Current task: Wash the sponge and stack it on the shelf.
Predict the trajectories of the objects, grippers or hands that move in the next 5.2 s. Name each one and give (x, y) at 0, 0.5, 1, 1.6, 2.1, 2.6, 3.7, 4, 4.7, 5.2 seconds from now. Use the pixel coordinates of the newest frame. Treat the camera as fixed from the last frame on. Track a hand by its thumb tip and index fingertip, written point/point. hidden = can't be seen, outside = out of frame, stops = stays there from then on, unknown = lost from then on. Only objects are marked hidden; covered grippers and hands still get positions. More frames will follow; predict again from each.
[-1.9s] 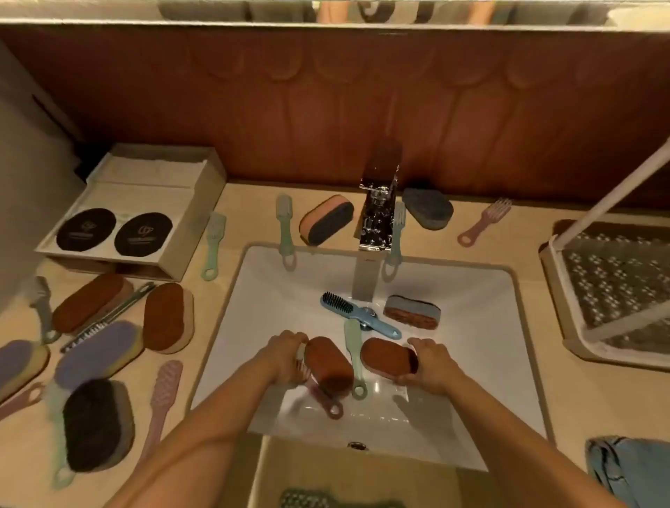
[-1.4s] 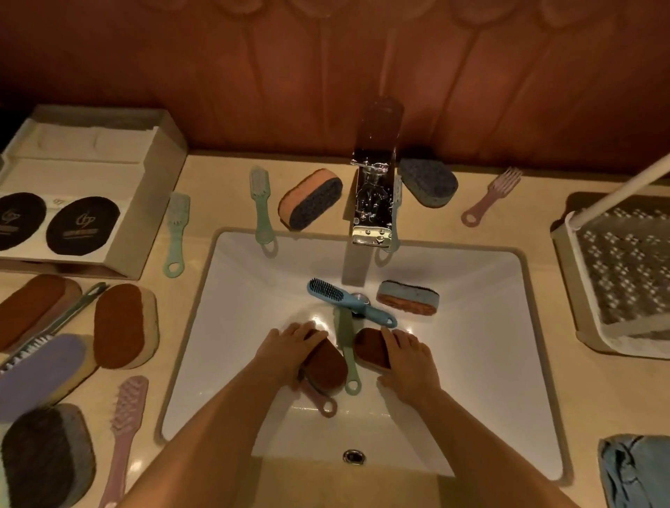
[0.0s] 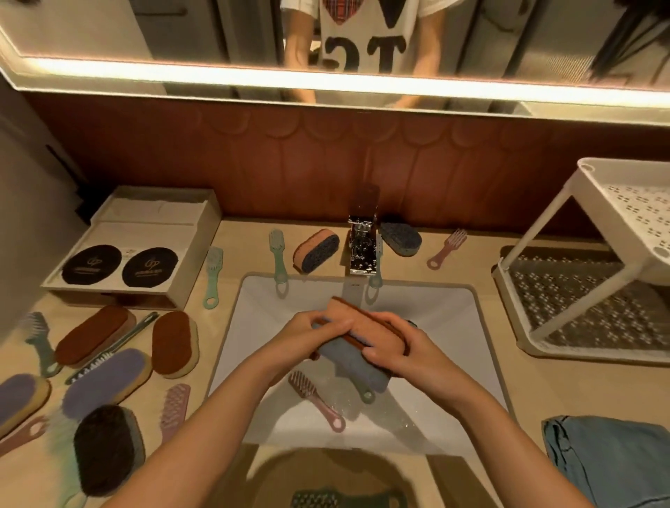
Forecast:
blue and brown sponge: (354, 362) (348, 339) (374, 298) (500, 175) (615, 124) (597, 163) (590, 165) (631, 159) stops
orange and brown sponge: (364, 327) (353, 299) (382, 272) (512, 222) (618, 162) (600, 192) (603, 193) (642, 186) stops
left hand: (355, 322)/(351, 327) (350, 301)/(339, 286) (366, 256)/(363, 244) (582, 219)/(555, 145) outside (648, 190)/(628, 139) outside/(646, 145) (525, 187)/(515, 167) (286, 244)/(286, 246) (314, 257)/(297, 238)
right hand: (357, 348)/(356, 314) (379, 295)/(345, 305) (399, 277)/(399, 252) (614, 173)/(583, 167) outside outside outside/(660, 137) (559, 180)/(540, 161) (403, 251)/(410, 238) (393, 249)/(421, 221)

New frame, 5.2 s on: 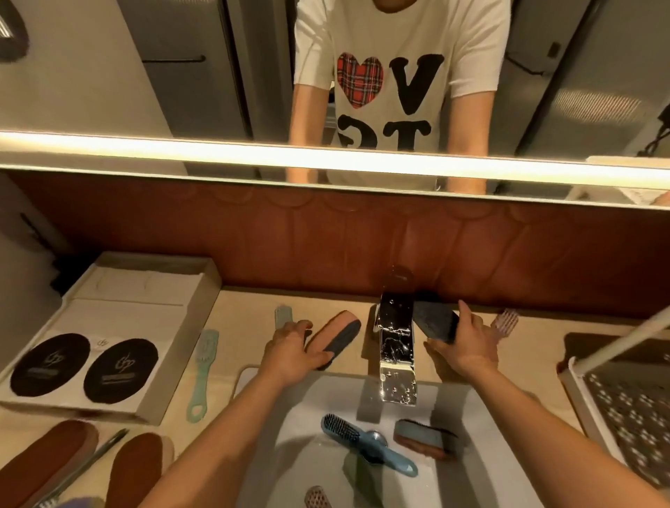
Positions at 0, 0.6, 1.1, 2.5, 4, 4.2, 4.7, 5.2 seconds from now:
orange sponge with dark gray pad: (333, 337) (334, 340) (366, 437) (305, 486) (393, 419) (396, 415) (452, 409) (508, 405)
blue sponge with dark gray pad: (435, 320) (459, 326) (485, 387) (423, 449) (398, 446) (394, 440) (456, 457) (482, 447)
left hand: (329, 351)/(309, 321) (319, 332)/(322, 332) (355, 452)/(350, 398) (308, 450)/(337, 458) (375, 426)/(382, 413) (388, 397)/(384, 403) (490, 417)/(463, 465) (548, 415)/(506, 430)
right hand: (427, 338)/(462, 302) (462, 334)/(489, 320) (530, 428)/(518, 418) (448, 495)/(462, 435) (413, 410)/(408, 406) (417, 399)/(416, 391) (484, 396)/(447, 424) (521, 393)/(509, 430)

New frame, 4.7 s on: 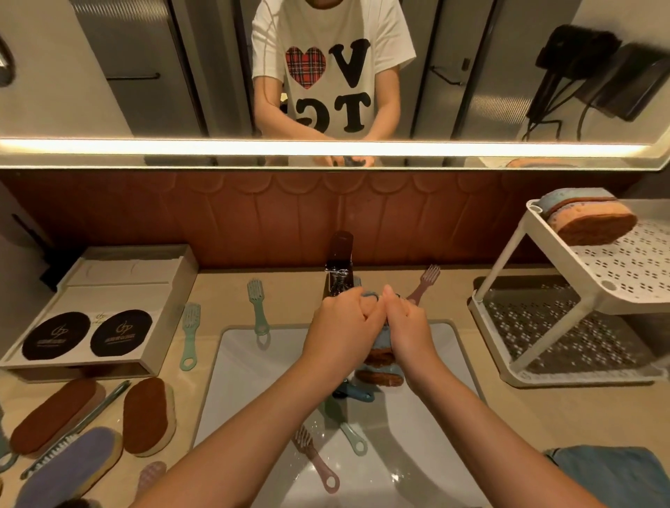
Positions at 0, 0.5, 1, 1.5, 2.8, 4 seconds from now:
orange sponge with dark gray pad: (368, 301) (411, 299) (485, 250) (627, 198) (621, 226) (584, 239)
blue sponge with dark gray pad: (381, 344) (413, 339) (491, 285) (633, 237) (629, 256) hidden
left hand: (383, 289)/(371, 322) (420, 290)/(401, 307) (494, 242)/(477, 240) (632, 199)/(593, 200) (632, 253)/(602, 205) (267, 345)/(255, 331)
right hand: (385, 286)/(365, 308) (413, 289)/(403, 307) (508, 239)/(482, 238) (664, 195)/(629, 189) (647, 220)/(650, 221) (381, 360)/(390, 368)

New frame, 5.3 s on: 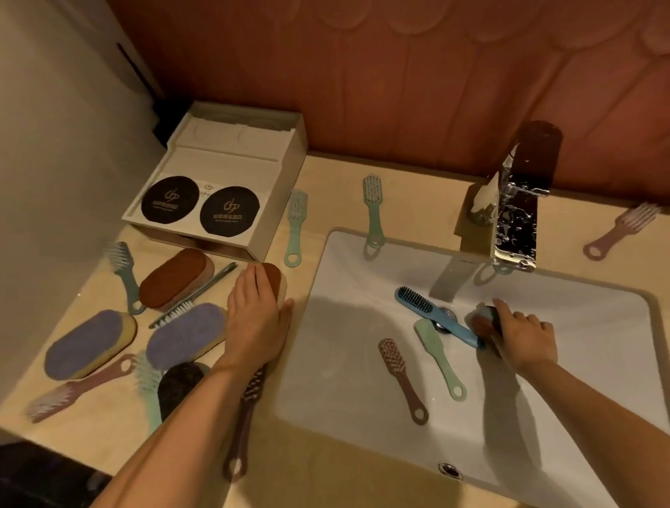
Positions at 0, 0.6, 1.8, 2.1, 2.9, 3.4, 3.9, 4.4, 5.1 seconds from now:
blue sponge with brown pad: (488, 324) (467, 347) (604, 366) (652, 385) outside outside outside outside outside
yellow sponge with brown pad: (268, 286) (260, 290) (589, 384) outside outside outside outside outside hidden
left hand: (289, 296)/(255, 263) (278, 295)/(244, 263) (516, 308)/(531, 307) (635, 356)/(592, 316) outside/(664, 329) outside outside outside outside
right hand: (494, 326)/(498, 297) (482, 341)/(474, 326) (608, 337)/(587, 304) (654, 355)/(623, 320) outside outside outside outside outside

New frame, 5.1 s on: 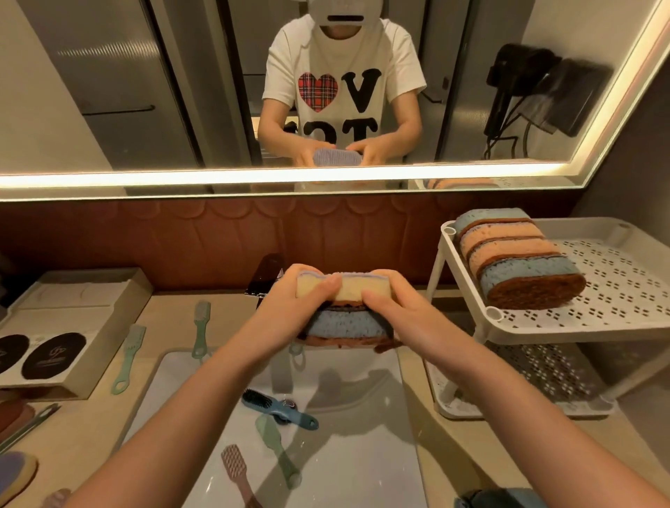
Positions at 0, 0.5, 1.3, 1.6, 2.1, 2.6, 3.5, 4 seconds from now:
blue sponge with brown pad: (348, 326) (514, 243) (630, 230) (602, 239) (584, 239) (575, 240) (580, 241) hidden
yellow sponge with brown pad: (343, 288) (505, 198) (645, 195) (609, 209) (575, 214) (568, 215) (560, 217) hidden
left hand: (341, 273)/(332, 280) (486, 204)/(470, 185) (564, 271)/(532, 226) (559, 268)/(531, 227) (569, 267)/(535, 223) (567, 267)/(532, 225) (371, 305)/(372, 303) (126, 407)/(141, 398)
right hand: (360, 287)/(356, 274) (545, 214)/(516, 190) outside (635, 214)/(653, 215) (597, 210)/(600, 218) (588, 209)/(596, 216) (384, 267)/(377, 268) (182, 372)/(181, 374)

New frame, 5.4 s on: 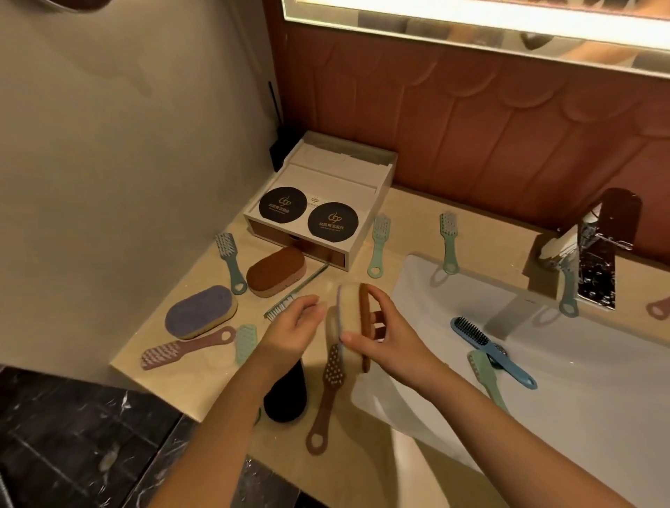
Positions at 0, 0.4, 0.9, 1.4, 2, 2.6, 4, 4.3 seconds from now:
yellow sponge with purple pad: (353, 324) (390, 345) (427, 339) (497, 342) (509, 370) (524, 345) outside outside
blue sponge with black pad: (285, 395) (291, 382) (356, 324) (473, 335) (500, 335) (547, 309) outside outside
left hand: (329, 303)/(324, 299) (312, 361)/(268, 332) (351, 298)/(358, 290) (452, 297)/(463, 290) (505, 359)/(498, 282) (508, 296)/(493, 288) outside outside
right hand: (338, 333)/(357, 279) (376, 333)/(392, 299) (418, 322)/(430, 287) (478, 325)/(497, 290) (510, 293)/(502, 268) (525, 287)/(515, 292) outside outside

